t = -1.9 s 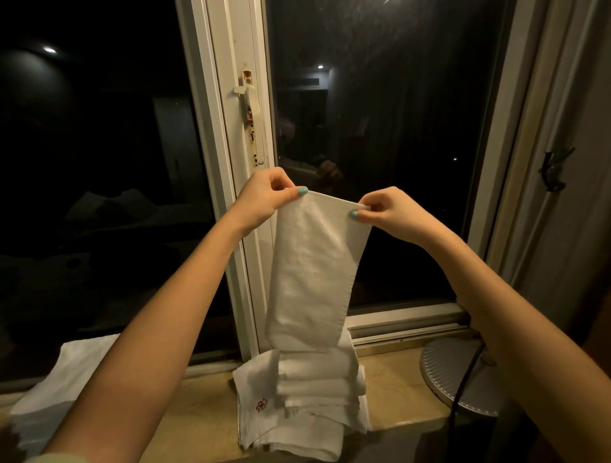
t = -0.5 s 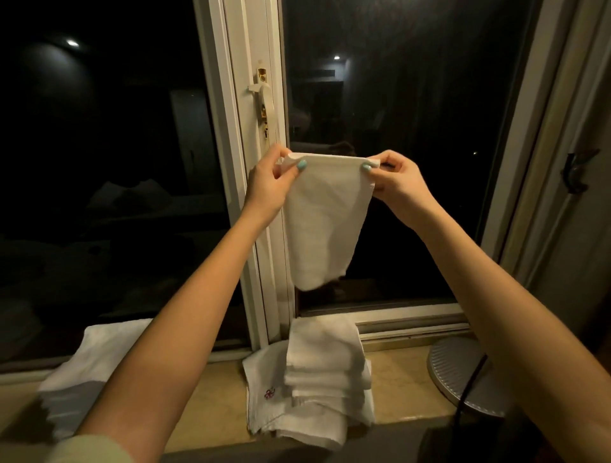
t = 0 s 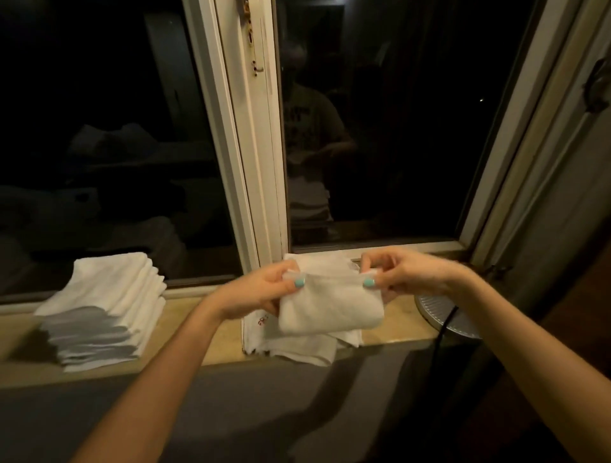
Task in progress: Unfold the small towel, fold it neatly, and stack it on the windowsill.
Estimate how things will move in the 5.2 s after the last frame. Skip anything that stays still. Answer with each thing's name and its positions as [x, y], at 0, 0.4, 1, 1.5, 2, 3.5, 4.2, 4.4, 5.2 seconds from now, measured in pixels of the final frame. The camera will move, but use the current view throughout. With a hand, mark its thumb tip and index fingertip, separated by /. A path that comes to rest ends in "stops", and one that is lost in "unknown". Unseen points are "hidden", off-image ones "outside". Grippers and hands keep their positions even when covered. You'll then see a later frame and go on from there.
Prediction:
small white towel: [331, 304] [321, 271] [327, 284] [327, 289] [317, 267] [330, 245] [339, 276] [336, 269] [265, 275]
stack of folded white towels: [322, 336] [322, 336] [322, 336] [322, 336] [322, 336] [329, 286] [335, 318] [332, 311] [275, 317]
left hand: [305, 282]/[304, 282] [290, 233]/[290, 241] [301, 256]/[297, 260] [305, 271]/[290, 276] [306, 244]/[297, 227] [320, 238]/[299, 249] [329, 270]/[308, 277] [325, 267]/[298, 256] [252, 287]/[256, 293]
right hand: [363, 286]/[362, 282] [338, 237]/[339, 238] [336, 255]/[340, 257] [337, 270]/[350, 277] [336, 258]/[344, 268] [347, 251]/[342, 262] [353, 270]/[352, 284] [353, 262]/[354, 274] [279, 258]/[295, 268]

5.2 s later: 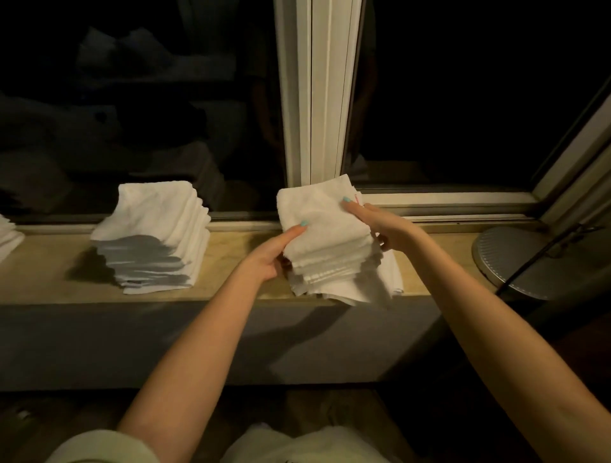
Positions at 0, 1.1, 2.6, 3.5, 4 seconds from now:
small white towel: [322, 216] [313, 204] [349, 192] [365, 208] [369, 211]
stack of folded white towels: [331, 261] [316, 257] [359, 245] [369, 263] [368, 265]
left hand: [308, 228]/[311, 234] [295, 212]/[303, 226] [336, 199]/[333, 217] [348, 202]/[315, 189] [368, 214]/[365, 198]
right hand: [341, 199]/[350, 210] [336, 198]/[347, 191] [376, 182]/[363, 206] [387, 233]/[379, 213] [391, 238]/[377, 218]

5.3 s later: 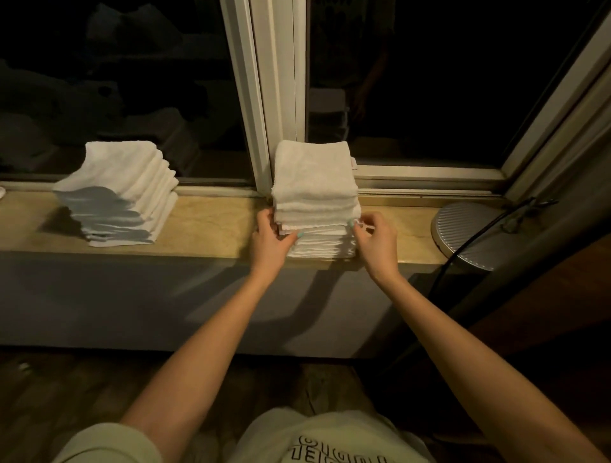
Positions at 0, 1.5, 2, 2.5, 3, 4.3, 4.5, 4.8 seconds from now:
left hand: [299, 235]/[275, 212] [297, 181]/[298, 180] [266, 192]/[288, 206] [284, 234]/[283, 221] [281, 222]/[290, 221] [295, 200]/[295, 195] [302, 200]/[301, 196] [288, 178]/[284, 173]
right hand: [355, 221]/[358, 214] [347, 181]/[353, 189] [363, 191]/[360, 192] [354, 234]/[345, 239] [367, 218]/[361, 223] [355, 199]/[361, 204] [360, 204]/[367, 206] [384, 181]/[380, 184]

